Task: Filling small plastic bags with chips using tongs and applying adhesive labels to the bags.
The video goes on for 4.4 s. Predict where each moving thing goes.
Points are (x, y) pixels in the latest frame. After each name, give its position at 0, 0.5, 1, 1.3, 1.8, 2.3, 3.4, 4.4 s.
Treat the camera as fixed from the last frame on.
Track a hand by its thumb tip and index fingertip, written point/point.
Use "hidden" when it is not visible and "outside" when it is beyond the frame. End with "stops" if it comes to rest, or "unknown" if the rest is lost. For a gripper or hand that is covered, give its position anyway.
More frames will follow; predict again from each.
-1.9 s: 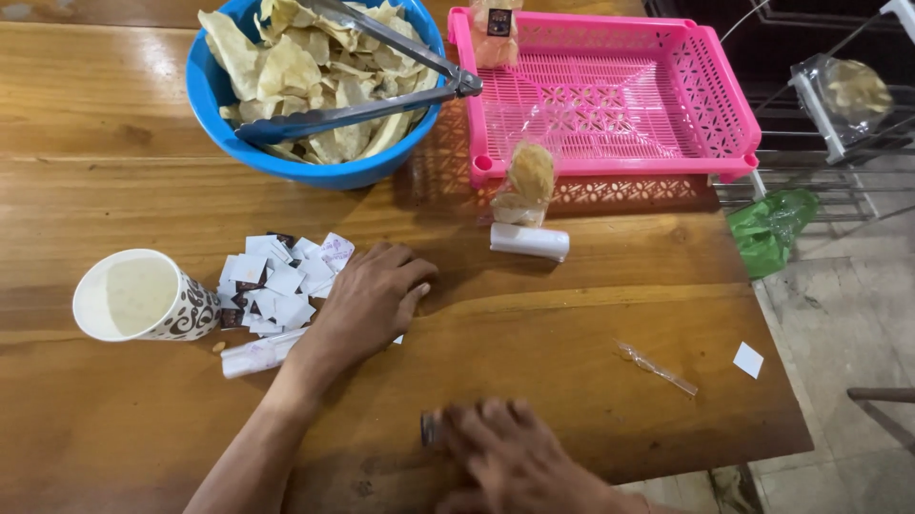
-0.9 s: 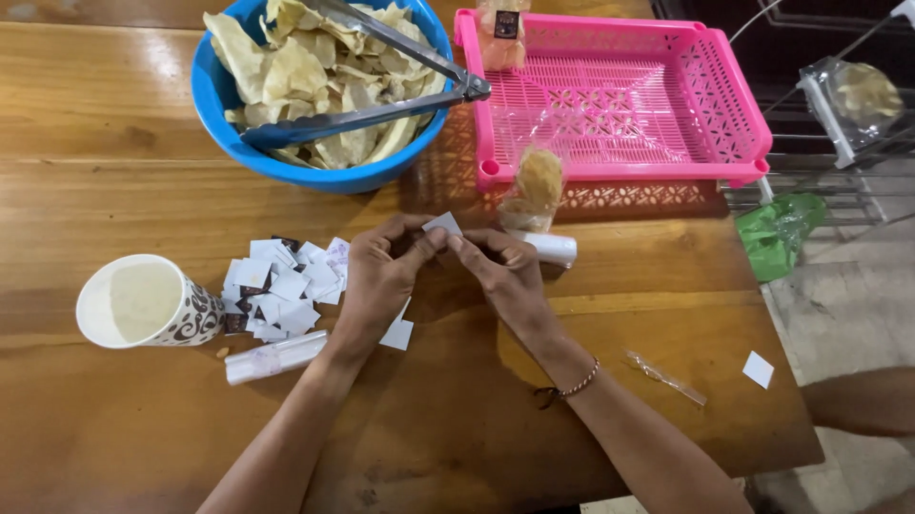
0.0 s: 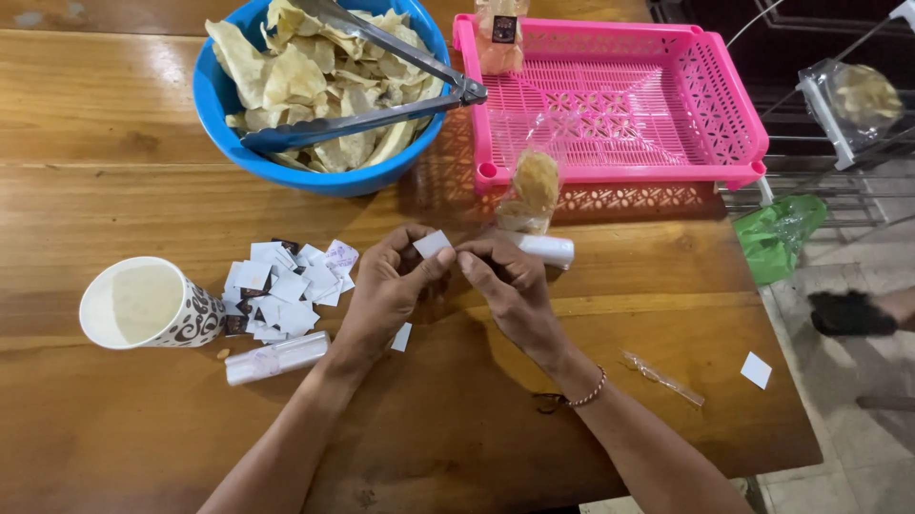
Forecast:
small dark label with white back: (432, 246) (430, 249) (431, 254) (431, 255) (431, 258) (432, 258) (432, 257) (439, 264)
left hand: (449, 251)/(444, 243) (448, 257)/(448, 244) (448, 262)/(453, 245) (448, 264)/(451, 249) (451, 265)/(451, 251) (450, 264)/(451, 250) (448, 266)/(446, 250) (423, 241)/(452, 244)
right hand: (460, 249)/(448, 252) (450, 263)/(439, 260) (455, 264)/(443, 261) (454, 269)/(442, 264) (454, 270)/(445, 268) (455, 268)/(445, 266) (459, 267)/(450, 273) (460, 263)/(453, 253)

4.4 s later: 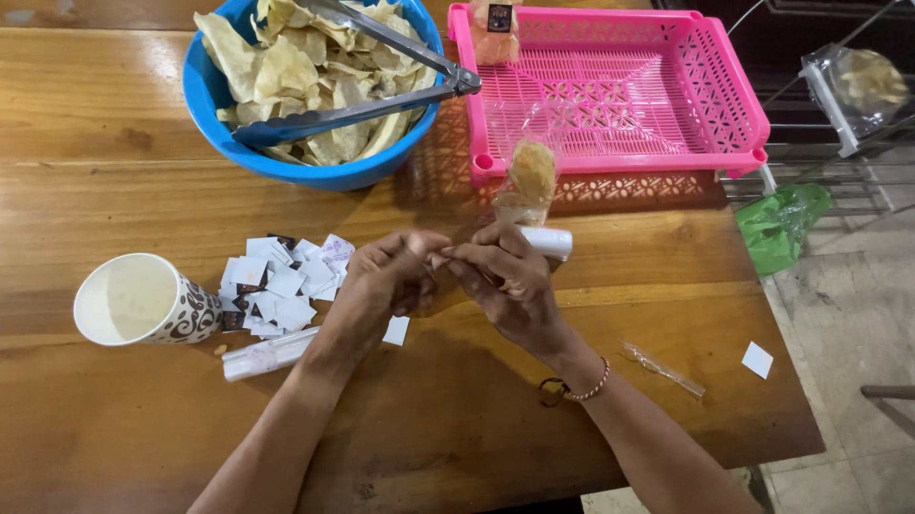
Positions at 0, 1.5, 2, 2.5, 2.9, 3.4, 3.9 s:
left hand: (417, 235)/(446, 238) (441, 251)/(445, 231) (444, 261)/(446, 234) (449, 266)/(452, 237) (447, 272)/(450, 243) (443, 271)/(447, 241) (452, 269)/(452, 236)
right hand: (454, 257)/(446, 247) (454, 252)/(442, 251) (452, 264)/(444, 261) (450, 268)/(446, 269) (454, 273)/(449, 277) (451, 274)/(445, 276) (453, 271)/(455, 281)

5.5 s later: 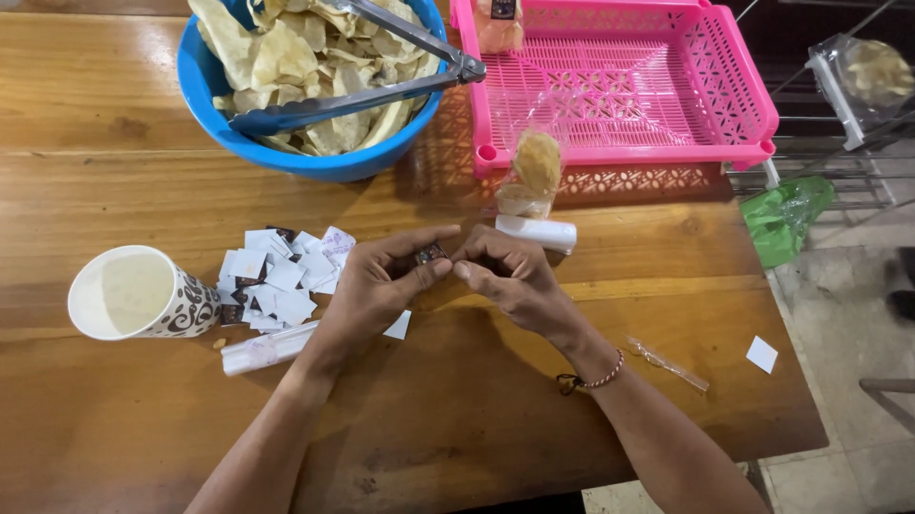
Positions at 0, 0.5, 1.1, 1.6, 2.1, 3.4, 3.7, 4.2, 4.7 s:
small dark label with white back: (429, 253) (428, 253) (429, 257) (439, 262) (440, 260) (438, 250) (439, 247) (448, 242) (436, 244)
left hand: (451, 263)/(453, 226) (451, 262)/(452, 227) (447, 272)/(453, 237) (446, 273)/(458, 239) (444, 272)/(455, 237) (437, 250)/(431, 205) (442, 256)/(432, 211) (444, 248)/(446, 243) (444, 247)/(440, 252)
right hand: (455, 264)/(454, 275) (451, 266)/(454, 277) (457, 272)/(454, 280) (456, 275)/(446, 279) (453, 274)/(445, 277) (453, 265)/(446, 268) (464, 255)/(456, 261) (464, 248)/(461, 248) (460, 258)/(454, 251)

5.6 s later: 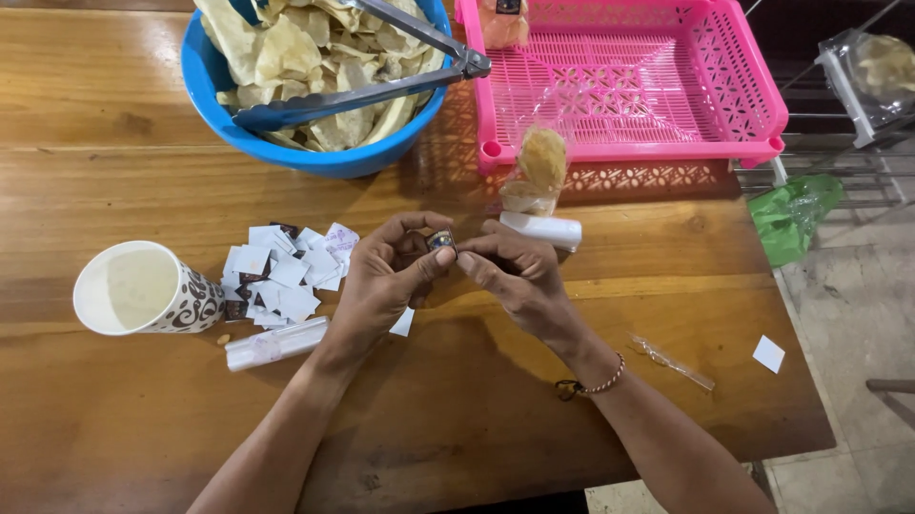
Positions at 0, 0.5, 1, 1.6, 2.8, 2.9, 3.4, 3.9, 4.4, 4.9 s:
left hand: (450, 251)/(443, 225) (450, 248)/(445, 221) (454, 250)/(452, 225) (452, 250)/(451, 231) (446, 254)/(447, 234) (444, 253)/(446, 234) (445, 256)/(450, 236) stops
right hand: (459, 254)/(451, 259) (460, 254)/(446, 257) (462, 256)/(448, 258) (458, 258)/(450, 263) (457, 261)/(451, 271) (456, 262)/(450, 272) stops

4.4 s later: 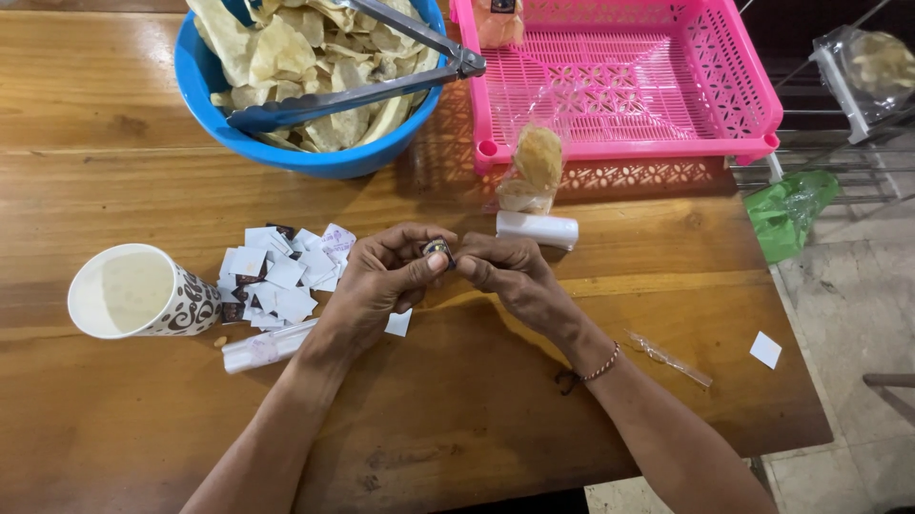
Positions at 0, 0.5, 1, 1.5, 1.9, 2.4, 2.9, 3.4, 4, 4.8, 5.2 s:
small dark label with white back: (436, 250) (439, 252) (440, 255) (441, 255) (433, 242) (434, 242) (430, 242) (432, 247) (438, 251) (377, 218) (373, 256)
left hand: (442, 257)/(447, 237) (445, 260)/(448, 241) (446, 263)/(450, 244) (447, 260)/(451, 241) (443, 250)/(441, 231) (447, 251)/(444, 231) (450, 251)/(447, 225) (451, 251)/(451, 231) (452, 257)/(451, 238) (389, 223)/(389, 207) (378, 260)/(383, 245)
right hand: (452, 256)/(452, 282) (455, 259)/(451, 278) (460, 259)/(449, 276) (459, 255)/(443, 268) (459, 254)/(445, 249) (454, 258)/(444, 258) (457, 256)/(441, 259) (456, 258)/(444, 261) (457, 265)/(455, 274) (402, 314)/(407, 272) (408, 290)/(420, 291)

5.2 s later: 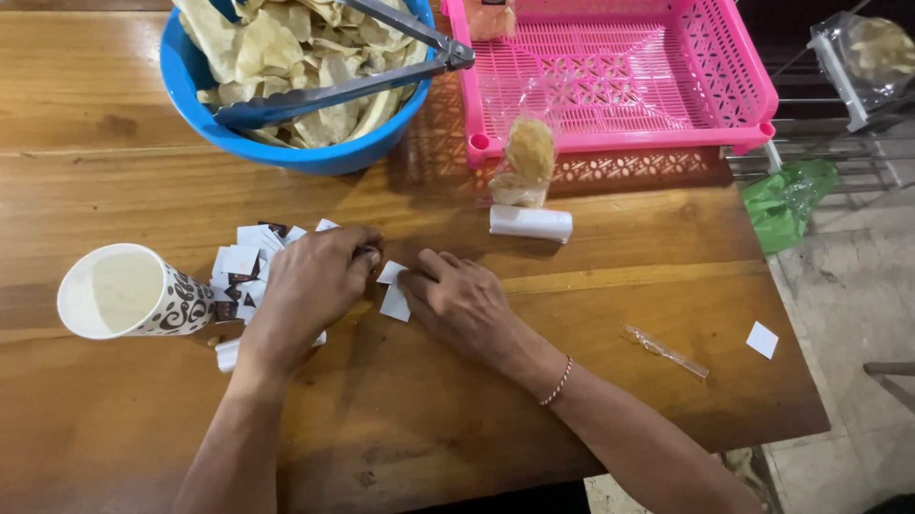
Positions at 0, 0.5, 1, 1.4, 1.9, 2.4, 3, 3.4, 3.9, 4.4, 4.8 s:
small dark label with white back: (396, 303) (427, 254) (435, 249) (443, 237) (433, 252) (438, 247) (434, 263) (422, 293) (517, 194) (573, 166) (581, 167)
small white paper square: (392, 273) (421, 252) (410, 242) (398, 264) hidden hidden hidden hidden (426, 279) stops
white label backing paper: hidden hidden hidden hidden hidden hidden (430, 247) (422, 274) (401, 264) (388, 261) (388, 261)
left hand: (372, 257)/(378, 242) (418, 237)/(408, 219) (412, 235)/(417, 225) (399, 247)/(403, 238) (427, 246)/(430, 237) (432, 244)/(432, 235) (422, 237)/(435, 257) (421, 264)/(430, 267) (422, 245)/(428, 232) (538, 169)/(483, 114) (527, 152)/(513, 150)
right hand: (403, 287)/(415, 287) (439, 246)/(436, 258) (446, 237)/(438, 248) (454, 233)/(446, 238) (438, 242)/(436, 241) (447, 245)/(445, 239) (438, 255)/(441, 247) (432, 291)/(432, 290) (528, 191)/(524, 189) (575, 159)/(568, 162) (583, 166)/(574, 165)

